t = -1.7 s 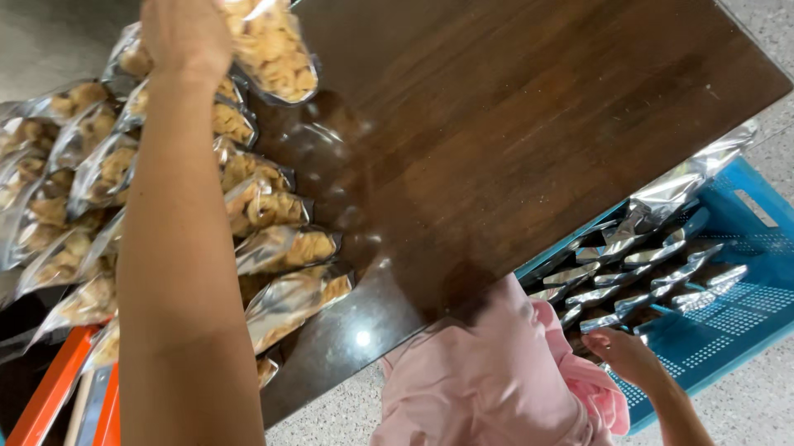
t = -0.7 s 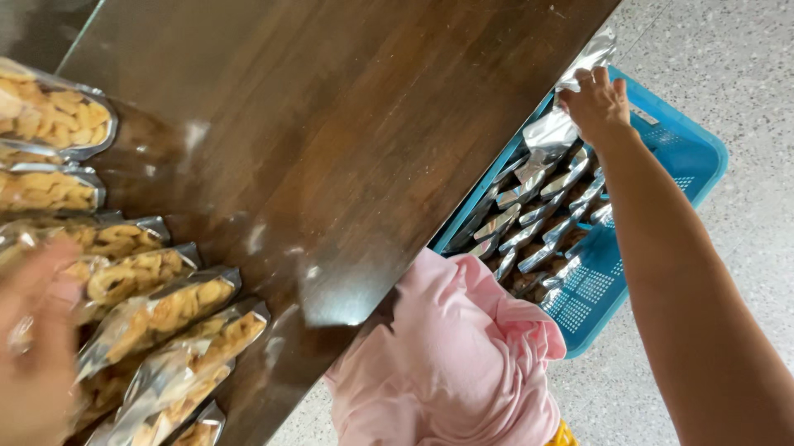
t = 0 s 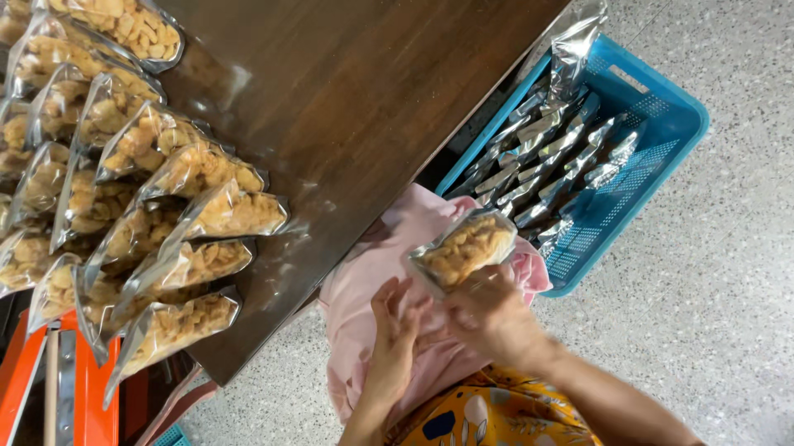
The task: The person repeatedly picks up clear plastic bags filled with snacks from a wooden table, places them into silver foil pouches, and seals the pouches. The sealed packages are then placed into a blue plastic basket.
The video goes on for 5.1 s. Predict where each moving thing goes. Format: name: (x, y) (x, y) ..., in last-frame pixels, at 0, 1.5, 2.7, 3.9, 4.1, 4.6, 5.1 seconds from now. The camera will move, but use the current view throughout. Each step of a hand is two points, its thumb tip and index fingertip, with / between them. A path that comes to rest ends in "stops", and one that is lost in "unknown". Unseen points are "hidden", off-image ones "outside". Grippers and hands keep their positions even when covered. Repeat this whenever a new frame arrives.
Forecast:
clear-front foil snack pouch: (465, 249) (405, 296) (408, 281) (401, 312) (424, 290) (412, 280) (417, 299)
pink cloth: (416, 291) (466, 274) (454, 288) (444, 292) (443, 310) (451, 295) (446, 301)
left hand: (409, 310)/(397, 279) (400, 310)/(408, 303) (375, 292)/(381, 282) (387, 322)/(388, 306) (382, 320)/(385, 305) (379, 325)/(381, 308) (404, 333)/(396, 332)
right hand: (453, 311)/(450, 309) (476, 350)/(477, 324) (457, 348)/(452, 329) (425, 268)/(427, 256) (491, 220)/(476, 216) (479, 357)/(466, 333) (452, 244)/(450, 233)

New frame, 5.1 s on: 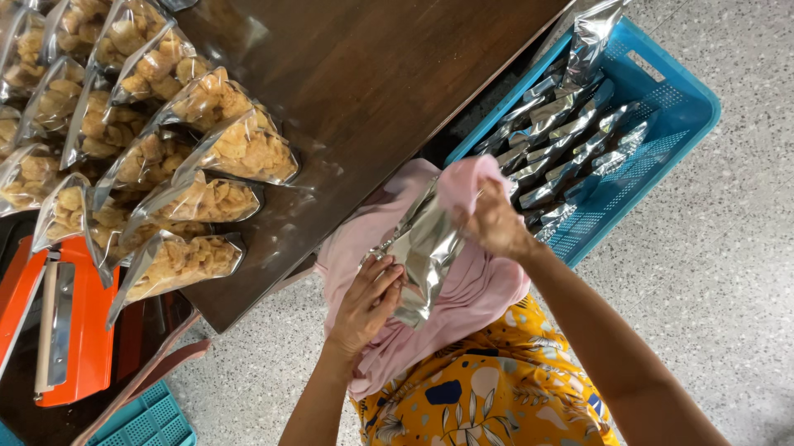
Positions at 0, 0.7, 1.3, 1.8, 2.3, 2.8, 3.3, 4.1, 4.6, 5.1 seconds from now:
clear-front foil snack pouch: (424, 250) (433, 240) (380, 267) (442, 252) (427, 269) (414, 268) (422, 260) (441, 255) (443, 281) (436, 267)
pink cloth: (447, 270) (444, 277) (456, 242) (441, 275) (436, 247) (451, 251) (457, 262) (427, 271) (444, 248) (423, 265)
left hand: (406, 286)/(399, 283) (409, 273)/(402, 277) (390, 302)/(399, 301) (397, 296)/(413, 292) (399, 299)/(414, 294) (398, 285)/(394, 286) (398, 278)/(393, 282) (405, 291)/(409, 282) (469, 236)/(485, 222) (439, 216)/(441, 209)
right hand: (461, 207)/(459, 198) (497, 232)/(493, 205) (432, 316)/(444, 291) (533, 179)/(513, 183) (452, 230)/(448, 221) (485, 261)/(492, 245) (542, 288)/(518, 288) (509, 192)/(487, 198) (540, 276)/(521, 262) (461, 221)/(469, 220)

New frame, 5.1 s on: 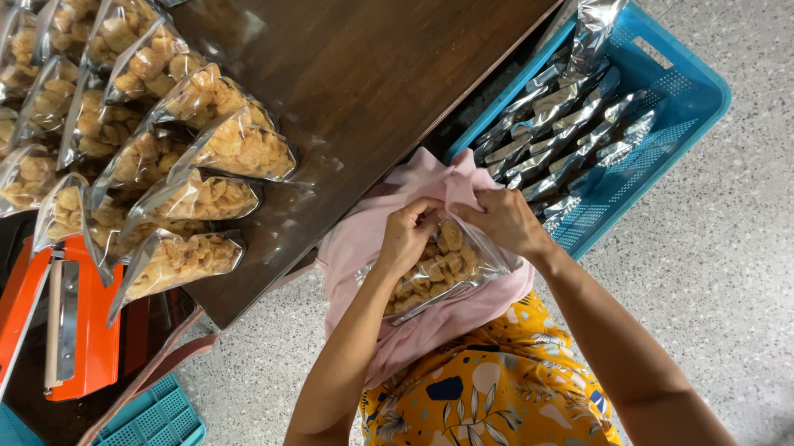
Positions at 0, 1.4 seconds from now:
pink cloth: (424, 263) (461, 258)
left hand: (439, 214)/(441, 206) (484, 213)/(450, 196)
right hand: (462, 218)/(470, 217) (606, 250)/(594, 253)

